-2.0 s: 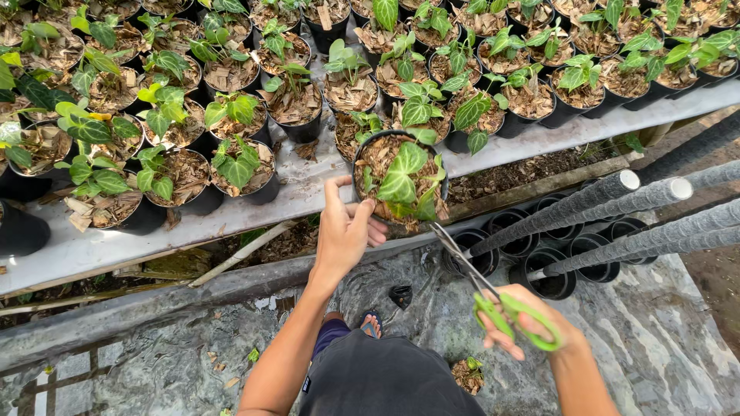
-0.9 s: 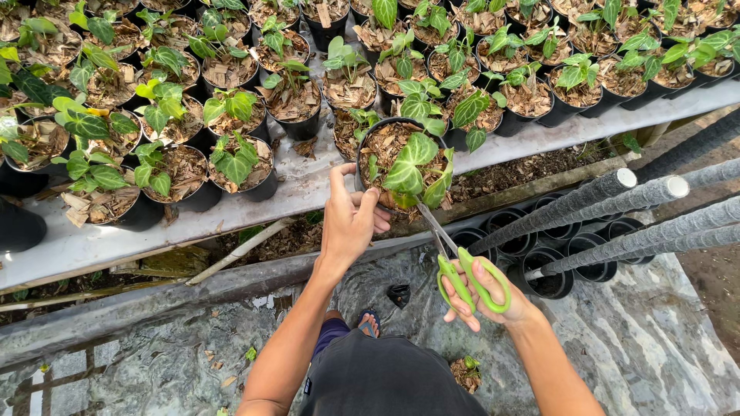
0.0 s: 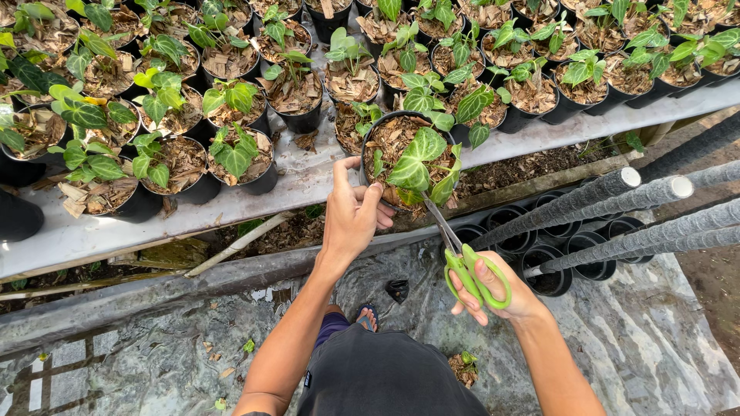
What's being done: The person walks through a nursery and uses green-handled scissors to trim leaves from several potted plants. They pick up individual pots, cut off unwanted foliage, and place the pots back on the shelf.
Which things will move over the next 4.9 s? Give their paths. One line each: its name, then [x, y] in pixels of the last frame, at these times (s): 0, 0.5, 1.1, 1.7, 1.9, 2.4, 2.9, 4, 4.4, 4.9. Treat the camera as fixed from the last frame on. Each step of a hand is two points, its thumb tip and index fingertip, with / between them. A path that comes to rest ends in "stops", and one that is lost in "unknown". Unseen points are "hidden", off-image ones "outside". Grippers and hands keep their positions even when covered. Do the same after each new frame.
green-handled scissors: [462, 254] [455, 252] [436, 216] [446, 220] [480, 206] [477, 184] [480, 200] [488, 212] [483, 212] [479, 211]
black pot with long veined leaves: [408, 159] [403, 161] [407, 171] [394, 171] [395, 173] [425, 201] [424, 206] [433, 223] [430, 222] [426, 224]
small yellowed leaf: hidden [399, 187] [405, 188] [412, 243] [418, 307] hidden hidden hidden hidden hidden
left hand: [376, 183]/[362, 163] [371, 180]/[358, 164] [386, 184]/[370, 175] [372, 183]/[359, 176] [364, 180]/[357, 175] [384, 196]/[380, 188] [386, 200]/[384, 190] [423, 214]/[420, 188] [424, 198]/[408, 185] [432, 198]/[413, 192]
right hand: [486, 261]/[456, 287] [458, 269]/[460, 285] [422, 224]/[433, 198] [426, 231]/[437, 224] [456, 213]/[465, 214] [465, 194]/[459, 204] [457, 218]/[460, 214] [465, 233]/[465, 225] [461, 233]/[462, 224] [457, 232]/[457, 221]

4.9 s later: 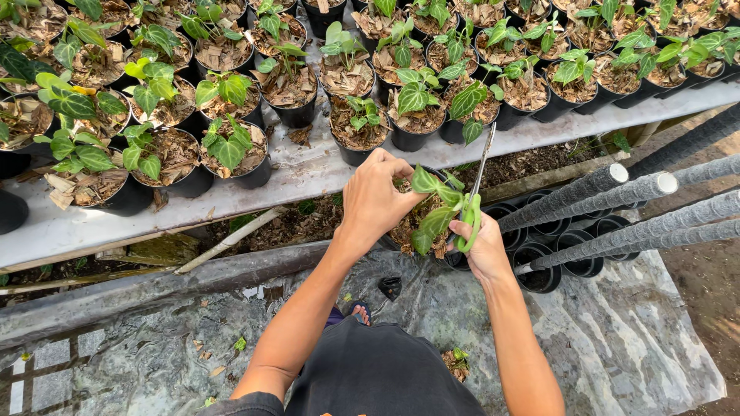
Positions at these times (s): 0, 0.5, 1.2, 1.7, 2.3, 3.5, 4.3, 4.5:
green-handled scissors: [473, 202] [477, 203] [477, 203] [480, 203] [484, 204] [465, 210] [452, 215] [452, 214]
black pot with long veined leaves: [421, 215] [421, 213] [425, 211] [427, 207] [430, 205] [413, 230] [401, 241] [401, 239]
left hand: [427, 187]/[408, 181] [421, 181]/[398, 183] [404, 200]/[392, 200] [402, 209]/[398, 204] [398, 199]/[386, 207] [413, 186]/[415, 173] [414, 196]/[423, 175] [411, 193]/[419, 170]
right hand: [451, 223]/[451, 213] [456, 223]/[458, 215] [456, 221]/[458, 214] [460, 220]/[462, 211] [463, 221]/[466, 211] [450, 232]/[449, 221] [439, 240]/[436, 231] [439, 240]/[438, 231]

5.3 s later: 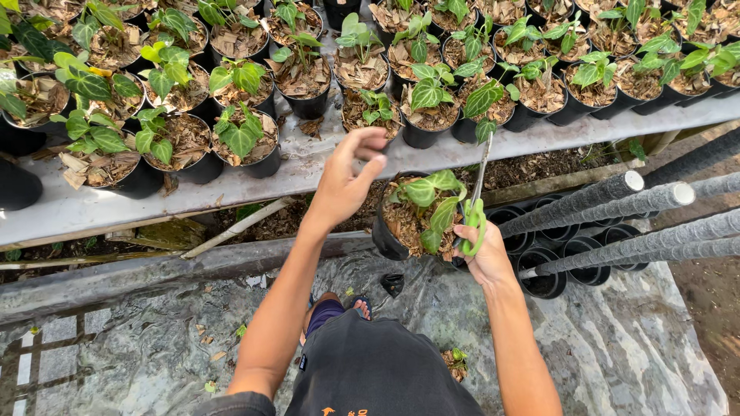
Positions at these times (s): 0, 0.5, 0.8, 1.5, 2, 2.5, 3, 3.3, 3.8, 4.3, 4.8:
green-handled scissors: [474, 207] [481, 202] [464, 178] [400, 97] [379, 80] [457, 138] [495, 181] [496, 198] [500, 168] [503, 183] [506, 180]
black pot with long veined leaves: [419, 217] [427, 205] [408, 180] [335, 88] [311, 64] outside outside outside outside outside [347, 9]
left hand: [382, 160]/[382, 135] [386, 200]/[385, 195] [372, 184]/[367, 175] [312, 115]/[306, 91] [286, 91]/[283, 70] outside [332, 3]/outside outside outside [333, 13]/[332, 17] [341, 23]/[339, 34]
right hand: [457, 227]/[461, 220] [462, 218]/[465, 216] [444, 195]/[449, 195] [378, 115]/[383, 113] [359, 93]/[361, 98] [439, 142]/[436, 146] [480, 183]/[474, 187] [482, 199]/[474, 204] [486, 168]/[480, 173] [489, 184]/[482, 189] [492, 180]/[485, 185]

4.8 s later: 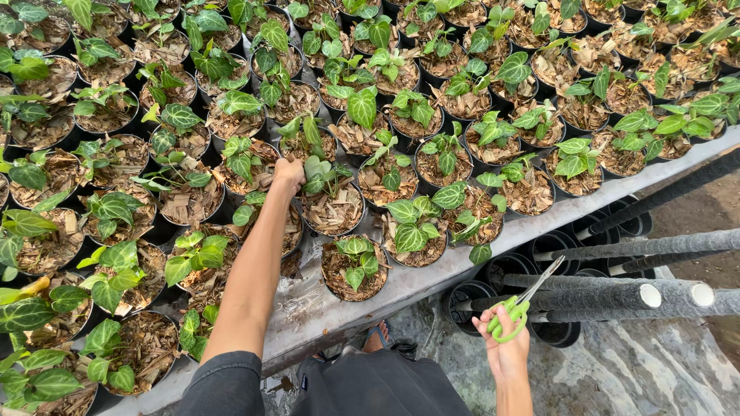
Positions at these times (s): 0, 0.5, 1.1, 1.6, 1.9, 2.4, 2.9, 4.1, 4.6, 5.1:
green-handled scissors: [517, 306] [516, 302] [497, 287] [480, 284] [477, 288] [464, 283] [419, 238] [352, 184] [356, 182] [483, 301]
left hand: [303, 154]/[304, 165] [304, 169]/[302, 170] [302, 175]/[307, 174] [321, 179]/[324, 165] [327, 191]/[328, 182] [336, 187]/[324, 176] [331, 187]/[298, 150] [327, 169]/[315, 166] [323, 180]/[310, 167] [319, 233]/[325, 239]
right hand: [502, 307]/[495, 312] [503, 304]/[495, 308] [486, 289]/[479, 294] [468, 287]/[463, 292] [467, 291]/[463, 295] [451, 287]/[447, 290] [398, 244]/[404, 242] [348, 196]/[360, 196] [351, 194]/[356, 194] [473, 304]/[468, 304]

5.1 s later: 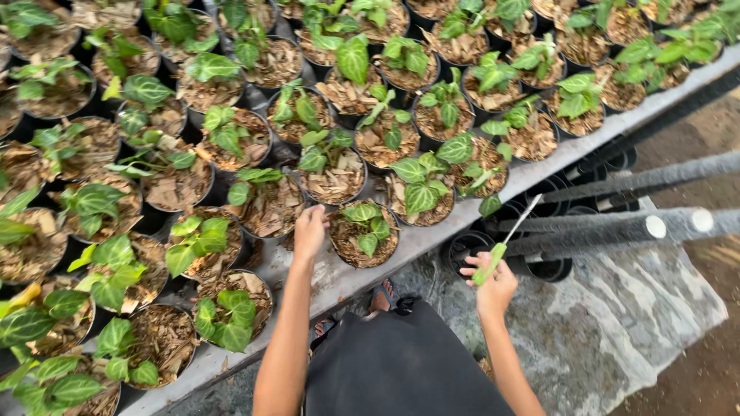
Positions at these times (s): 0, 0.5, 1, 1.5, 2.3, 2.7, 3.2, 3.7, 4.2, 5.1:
green-handled scissors: [498, 251] [474, 219] [463, 214] stops
black pot with rounded leaves and large wood chips: [333, 174] [330, 174] [331, 165] [332, 155] [371, 255] [308, 307] [304, 285] stops
left hand: [321, 202]/[327, 207] [324, 188]/[332, 207] [321, 182]/[332, 191] [303, 180]/[312, 191] [332, 203]/[322, 212] [271, 261]/[267, 264] [306, 327]/[301, 312] [309, 299]/[306, 279] [324, 293]/[316, 276] [309, 287]/[312, 265]
right hand: [485, 255]/[479, 255] [465, 218]/[465, 227] [469, 214]/[468, 212] [509, 212]/[514, 206] [436, 229]/[408, 201] [376, 291]/[362, 262] [358, 274]/[356, 258] [346, 270]/[345, 258] [348, 277]/[345, 260] [344, 271]/[348, 260]

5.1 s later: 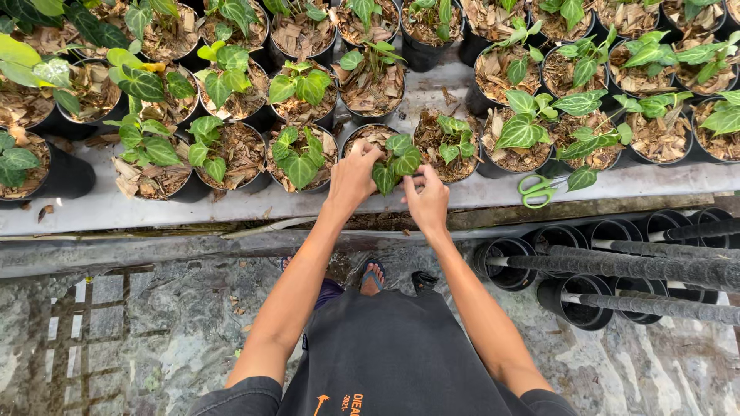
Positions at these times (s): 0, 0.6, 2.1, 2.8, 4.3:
left hand: [367, 176]/[380, 156] [364, 158]/[367, 156] [360, 158]/[362, 144] [366, 159]/[361, 151] [373, 155]/[359, 146]
right hand: [405, 176]/[412, 170] [395, 174]/[400, 152] [385, 174]/[389, 146] [390, 173]/[400, 154] [395, 162]/[399, 151]

